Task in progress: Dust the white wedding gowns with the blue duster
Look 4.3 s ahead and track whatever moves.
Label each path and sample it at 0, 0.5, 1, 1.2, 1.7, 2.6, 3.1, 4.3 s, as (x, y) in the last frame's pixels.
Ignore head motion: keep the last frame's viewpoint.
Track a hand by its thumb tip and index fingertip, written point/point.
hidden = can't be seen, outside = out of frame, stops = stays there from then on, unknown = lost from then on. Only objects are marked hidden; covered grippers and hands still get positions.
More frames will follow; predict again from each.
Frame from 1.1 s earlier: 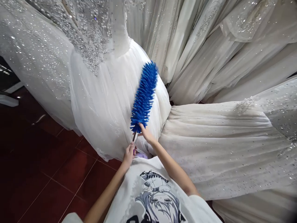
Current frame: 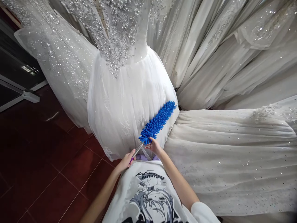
blue microfiber duster: (155, 126) (159, 91) (165, 132) (164, 101) (158, 118) (160, 120) (162, 94) (158, 114)
right hand: (147, 137)/(146, 139) (145, 120)/(146, 121) (154, 137)/(153, 140) (153, 126)/(155, 128) (150, 132)/(150, 134) (153, 134)/(153, 135) (151, 121)/(151, 122) (148, 123)/(147, 127)

